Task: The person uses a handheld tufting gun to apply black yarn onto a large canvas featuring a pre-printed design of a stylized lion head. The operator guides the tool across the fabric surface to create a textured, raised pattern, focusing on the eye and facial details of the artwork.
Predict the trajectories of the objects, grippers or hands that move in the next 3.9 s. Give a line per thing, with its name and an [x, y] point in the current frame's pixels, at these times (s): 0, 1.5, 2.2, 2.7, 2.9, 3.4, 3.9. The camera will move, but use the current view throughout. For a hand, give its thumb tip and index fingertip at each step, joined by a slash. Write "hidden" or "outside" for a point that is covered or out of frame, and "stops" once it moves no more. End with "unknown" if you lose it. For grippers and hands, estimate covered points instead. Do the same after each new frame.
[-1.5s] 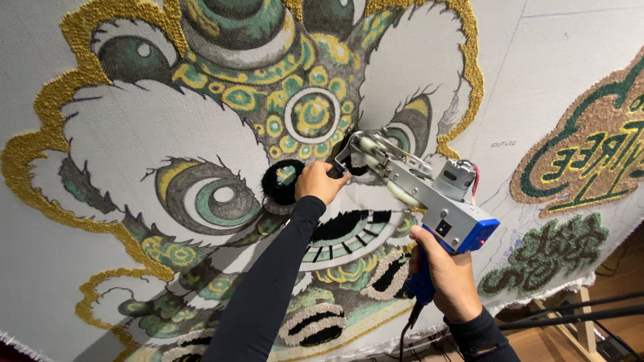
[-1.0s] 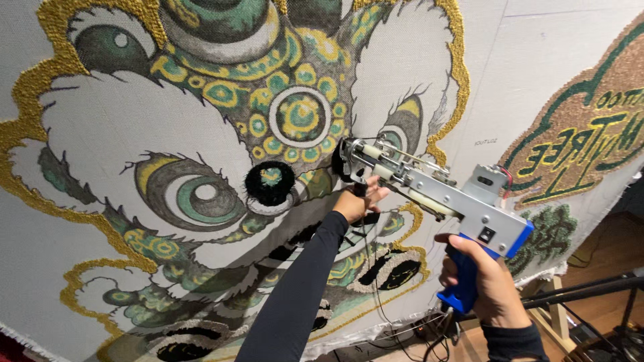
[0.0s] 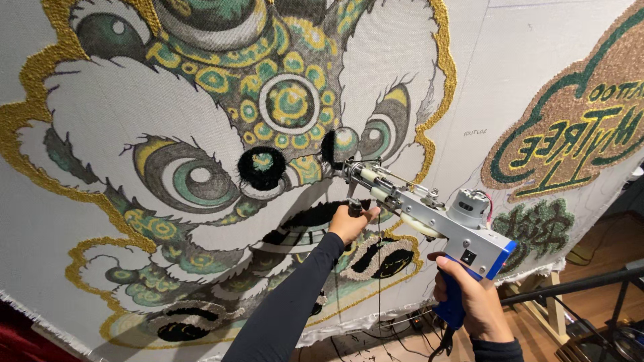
silver and blue tufting gun: [438, 221] [432, 217] [428, 212] [426, 209] [424, 208] [418, 207] [403, 200]
left hand: [378, 211]/[367, 224] [355, 189]/[341, 203] [329, 158]/[319, 157] [327, 158]/[318, 158] [327, 157]/[319, 158] [327, 159]/[319, 159] [358, 205]/[356, 196]
right hand: [442, 260]/[438, 261] [439, 257]/[436, 260] [436, 250]/[431, 255] [432, 246]/[421, 249] [431, 245]/[420, 248] [423, 241]/[418, 245] [395, 230]/[401, 230]

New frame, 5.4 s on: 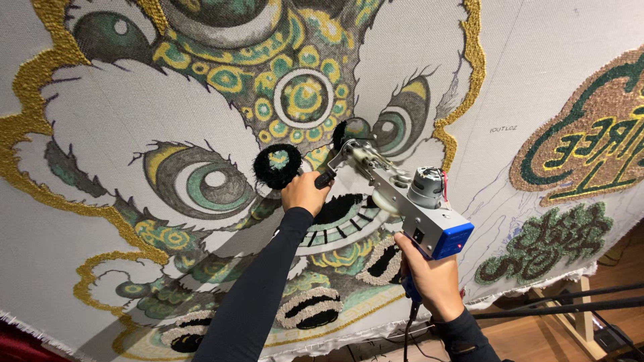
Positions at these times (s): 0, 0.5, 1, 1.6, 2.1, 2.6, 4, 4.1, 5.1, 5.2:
silver and blue tufting gun: [408, 200] [409, 199] [424, 203] [478, 213] [486, 214] [466, 218] [408, 202] [405, 201] [412, 200] [413, 197]
left hand: [333, 182]/[321, 186] [335, 181]/[324, 178] [352, 188]/[344, 188] [411, 206]/[403, 194] [417, 204]/[417, 209] [406, 215]/[409, 217] [354, 196]/[344, 202] [349, 192]/[339, 198] [350, 183]/[339, 189] [351, 183]/[337, 186]
right hand: [400, 239]/[403, 243] [402, 238]/[405, 242] [417, 241]/[421, 242] [492, 262]/[477, 259] [499, 264]/[479, 258] [477, 263]/[466, 263] [406, 242]/[410, 245] [403, 240]/[407, 245] stops

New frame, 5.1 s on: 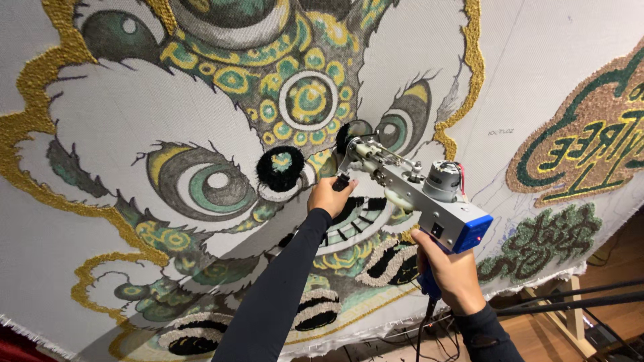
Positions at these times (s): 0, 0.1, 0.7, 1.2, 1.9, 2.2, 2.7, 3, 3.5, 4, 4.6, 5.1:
silver and blue tufting gun: [421, 198] [422, 195] [460, 204] [490, 213] [466, 215] [453, 209] [415, 201] [412, 200] [414, 196] [427, 196] [481, 212] [475, 219]
left hand: [357, 181]/[345, 188] [357, 181]/[343, 184] [397, 196]/[390, 185] [416, 206]/[417, 210] [400, 211]/[402, 212] [390, 208]/[390, 209] [358, 189]/[349, 199] [355, 186]/[344, 197] [357, 179]/[348, 191] [366, 183]/[358, 191] [407, 203]/[412, 205] [410, 212]/[409, 212]
right hand: [417, 235]/[420, 238] [418, 234]/[421, 239] [469, 246]/[461, 247] [506, 260]/[487, 256] [476, 255]/[468, 258] [456, 247]/[460, 252] [410, 238]/[413, 242] [404, 236]/[407, 239] [408, 231]/[410, 236] [422, 234]/[425, 237] [495, 257]/[475, 252] [492, 262]/[478, 261]

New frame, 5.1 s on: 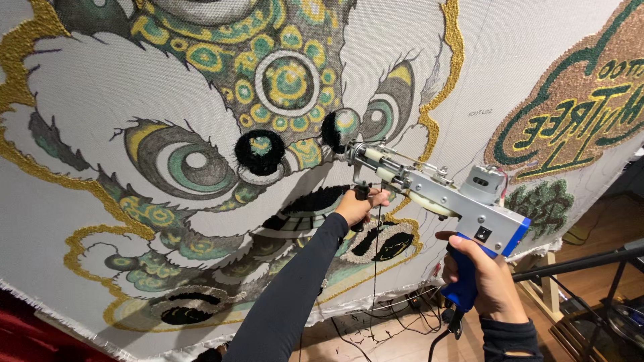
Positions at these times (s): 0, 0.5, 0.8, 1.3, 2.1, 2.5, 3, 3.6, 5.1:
silver and blue tufting gun: [445, 199] [438, 199] [434, 197] [411, 187] [390, 180] [391, 179] [394, 180] [409, 181] [447, 200]
left hand: [384, 195]/[385, 195] [379, 199]/[379, 203] [377, 197]/[376, 203] [358, 188]/[357, 188] [327, 166]/[316, 169] [327, 164]/[316, 168] [329, 164]/[318, 171] [345, 171]/[332, 176] [389, 196]/[387, 195]
right hand: [455, 239]/[444, 240] [444, 237]/[441, 241] [438, 234]/[435, 238] [407, 225]/[412, 225] [384, 215]/[387, 219] [385, 215]/[387, 216] [387, 215]/[388, 216] [403, 217]/[405, 219] [458, 240]/[441, 239]

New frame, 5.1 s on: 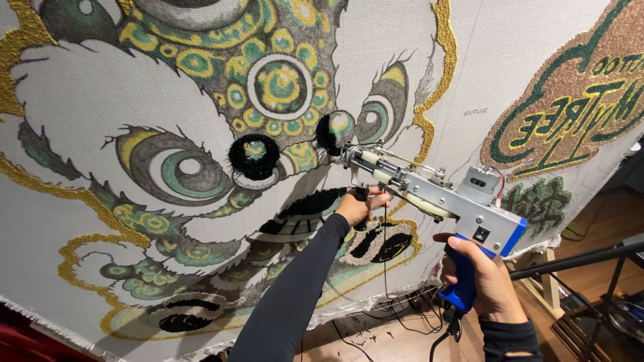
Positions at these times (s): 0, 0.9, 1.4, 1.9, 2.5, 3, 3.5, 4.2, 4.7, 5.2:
silver and blue tufting gun: [444, 200] [433, 197] [428, 194] [393, 182] [389, 178] [390, 173] [391, 173] [410, 176] [454, 189] [444, 198]
left hand: [385, 197]/[384, 196] [378, 197]/[379, 198] [374, 197]/[373, 197] [330, 179]/[321, 183] [318, 173]/[312, 170] [316, 169]/[311, 172] [318, 168]/[311, 168] [339, 174]/[333, 173] [385, 185]/[391, 187] [380, 196]/[384, 194]
right hand: [454, 240]/[438, 240] [440, 235]/[437, 240] [433, 230]/[430, 235] [390, 218]/[395, 222] [383, 215]/[385, 220] [384, 211]/[386, 218] [384, 212]/[388, 218] [405, 215]/[409, 220] [465, 230]/[448, 227] [454, 237]/[444, 238]

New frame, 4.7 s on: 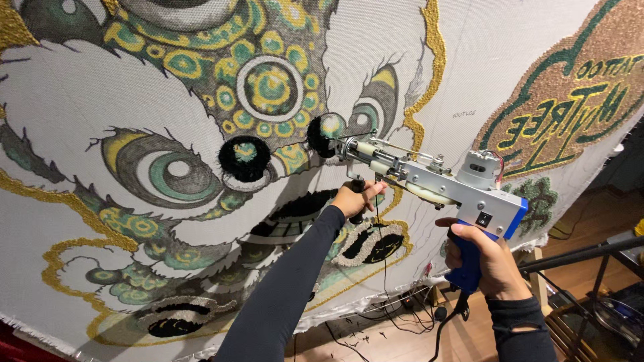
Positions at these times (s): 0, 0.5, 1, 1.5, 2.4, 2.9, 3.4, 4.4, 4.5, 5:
silver and blue tufting gun: [446, 188] [436, 197] [428, 195] [418, 187] [383, 178] [385, 179] [392, 177] [445, 192] [440, 195] [431, 193]
left hand: [378, 186]/[383, 188] [373, 196]/[377, 194] [370, 200]/[370, 202] [363, 195]/[361, 198] [308, 178]/[303, 179] [309, 176]/[305, 176] [323, 176]/[316, 179] [378, 195]/[382, 195] [376, 198]/[380, 198] [370, 200]/[374, 201]
right hand: [458, 228]/[441, 225] [447, 235]/[437, 236] [437, 232]/[427, 233] [420, 223]/[419, 229] [378, 215]/[380, 221] [379, 215]/[383, 219] [387, 214]/[391, 219] [457, 232]/[438, 231] [452, 233]/[436, 232] [440, 228]/[430, 233]

